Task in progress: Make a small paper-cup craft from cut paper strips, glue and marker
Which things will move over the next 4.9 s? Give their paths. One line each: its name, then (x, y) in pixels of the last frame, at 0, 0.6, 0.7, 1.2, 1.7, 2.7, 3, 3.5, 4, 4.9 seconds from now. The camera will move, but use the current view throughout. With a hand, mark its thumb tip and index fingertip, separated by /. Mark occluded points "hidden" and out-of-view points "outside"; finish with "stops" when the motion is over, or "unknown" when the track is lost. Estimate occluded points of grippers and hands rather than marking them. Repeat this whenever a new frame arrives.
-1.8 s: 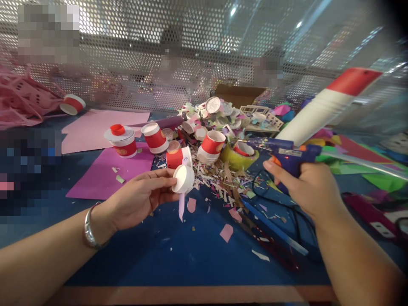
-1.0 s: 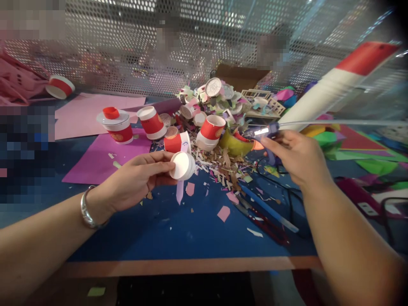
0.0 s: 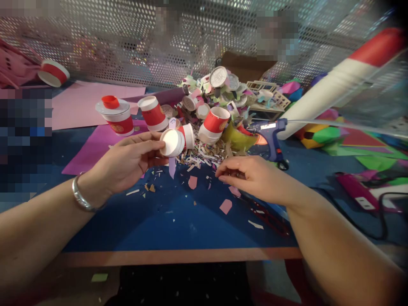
white paper cup base with lilac strips: (171, 143) (166, 136) (165, 135) (166, 138) (169, 142) (187, 164) (188, 166) (187, 166) (181, 153) (184, 160)
small pink paper piece: (193, 182) (192, 182) (191, 182) (192, 182) (192, 173) (200, 168) (200, 167) (201, 169) (196, 157) (197, 164)
left hand: (167, 142)/(169, 142) (159, 135)/(159, 134) (158, 134)/(158, 133) (158, 135)/(161, 134) (162, 139)/(164, 138) (187, 161)/(190, 161) (187, 162)/(190, 162) (186, 162)/(190, 163) (177, 152)/(181, 152) (181, 155)/(182, 159)
right hand: (220, 177)/(217, 180) (194, 183)/(192, 180) (193, 183)/(193, 180) (194, 183)/(192, 182) (199, 178)/(190, 179) (201, 170)/(207, 165) (200, 171)/(206, 166) (204, 170)/(209, 161) (222, 195)/(221, 193) (226, 204)/(228, 207)

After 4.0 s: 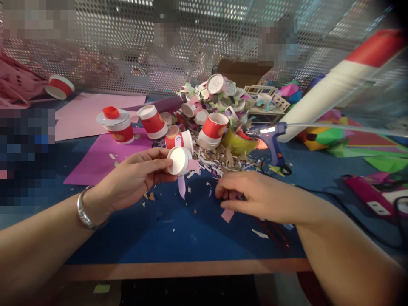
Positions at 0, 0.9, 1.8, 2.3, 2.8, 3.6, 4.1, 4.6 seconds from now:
white paper cup base with lilac strips: (179, 161) (183, 168) (183, 167) (183, 164) (182, 164) (184, 168) (189, 182) (195, 191)
small pink paper piece: (194, 165) (196, 173) (196, 172) (196, 170) (195, 169) (196, 175) (201, 190) hidden
small pink paper piece: (228, 215) (228, 215) (228, 215) (228, 215) (228, 215) (233, 224) (224, 212) (220, 208)
left hand: (175, 159)/(179, 160) (179, 163)/(180, 166) (180, 163)/(181, 167) (178, 161)/(183, 161) (178, 163)/(182, 164) (180, 165)/(184, 167) (187, 177)/(191, 176) (192, 188)/(194, 182)
right hand: (222, 202)/(222, 201) (227, 212)/(229, 216) (227, 211)/(229, 215) (224, 203)/(225, 205) (223, 194)/(223, 197) (231, 222)/(237, 217) (223, 210)/(231, 206) (218, 207)/(225, 195)

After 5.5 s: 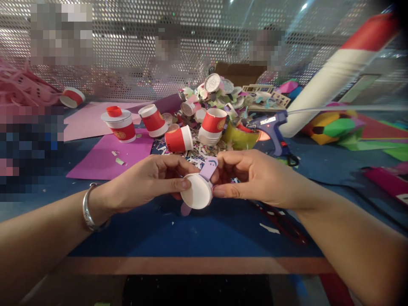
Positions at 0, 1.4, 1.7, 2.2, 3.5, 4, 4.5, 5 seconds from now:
white paper cup base with lilac strips: (197, 190) (183, 172) (181, 181) (182, 183) (192, 173) (193, 172) (187, 171) (196, 187)
small pink paper piece: hidden (190, 187) (182, 199) (182, 198) (187, 186) (187, 185) hidden hidden
small pink paper piece: (214, 189) (198, 172) (195, 189) (192, 191) (196, 183) (196, 183) hidden hidden
dark red thread snips: (282, 223) (282, 223) (264, 205) (265, 210) (269, 209) (259, 222) stops
left hand: (196, 183)/(200, 180) (183, 164)/(190, 167) (182, 169)/(191, 166) (181, 175)/(187, 165) (183, 167)/(182, 152) (188, 171)/(182, 150) (180, 170)/(180, 164) (187, 182)/(194, 175)
right hand: (210, 198)/(216, 187) (256, 197)/(259, 198) (265, 212)/(267, 212) (265, 210)/(269, 219) (262, 210)/(270, 218) (243, 192)/(245, 197) (240, 189)/(241, 192) (236, 189)/(236, 192)

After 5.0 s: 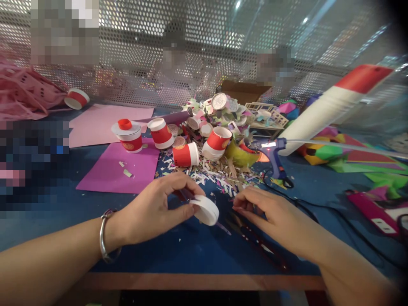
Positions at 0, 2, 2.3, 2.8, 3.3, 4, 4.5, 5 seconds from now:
white paper cup base with lilac strips: (205, 210) (202, 202) (199, 195) (197, 198) (197, 201) (196, 202) (196, 202) (198, 196)
blue hot glue gun: (272, 150) (286, 166) (293, 190) (281, 202) (280, 205) (280, 206) (284, 211) (296, 211)
left hand: (197, 205)/(203, 198) (184, 200)/(198, 194) (181, 193)/(194, 189) (181, 196)/(197, 191) (181, 198)/(198, 194) (181, 199)/(198, 196) (182, 197)/(198, 197) (183, 192)/(195, 187)
right hand: (238, 208)/(237, 211) (264, 174)/(276, 194) (259, 200)/(245, 200) (259, 209)/(242, 204) (264, 214)/(254, 208) (266, 212)/(258, 205) (263, 209)/(269, 221) (271, 212)/(280, 223)

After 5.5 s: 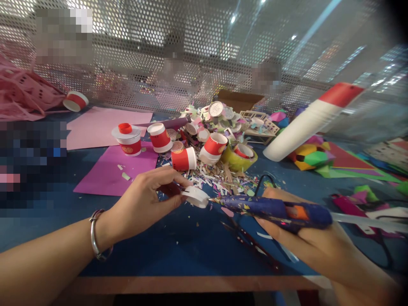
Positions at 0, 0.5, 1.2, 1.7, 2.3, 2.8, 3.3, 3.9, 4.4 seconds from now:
white paper cup base with lilac strips: (196, 197) (195, 200) (196, 200) (196, 200) (196, 196) (196, 193) (196, 194) (196, 194) (191, 184)
blue hot glue gun: (284, 212) (283, 214) (282, 215) (283, 215) (283, 201) (285, 150) (268, 158) (265, 162) (265, 162)
left hand: (182, 194)/(191, 189) (186, 197)/(192, 193) (184, 198)/(191, 193) (185, 197)/(192, 193) (189, 195)/(189, 188) (190, 191)/(187, 184) (189, 193)/(188, 186) (190, 192)/(189, 185) (186, 184)/(183, 177)

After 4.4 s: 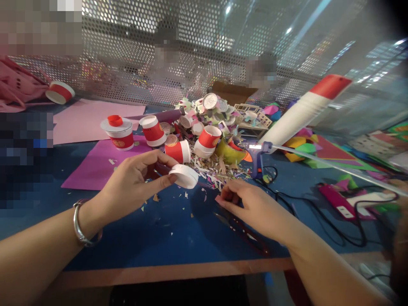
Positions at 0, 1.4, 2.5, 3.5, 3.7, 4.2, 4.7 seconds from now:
white paper cup base with lilac strips: (184, 176) (183, 168) (182, 171) (181, 172) (182, 174) (184, 188) (187, 198)
small pink paper piece: (219, 200) (217, 201) (213, 204) (213, 205) (208, 204) (202, 195) (202, 210)
left hand: (179, 176)/(176, 169) (178, 167)/(176, 170) (180, 168)/(175, 173) (179, 164)/(183, 173) (179, 167)/(182, 174) (184, 187)/(183, 180) (186, 196)/(187, 188)
right hand: (219, 199)/(223, 202) (217, 199)/(221, 200) (215, 200)/(220, 202) (217, 199)/(221, 202) (214, 197)/(218, 198) (209, 186)/(211, 183) (203, 203)/(207, 199)

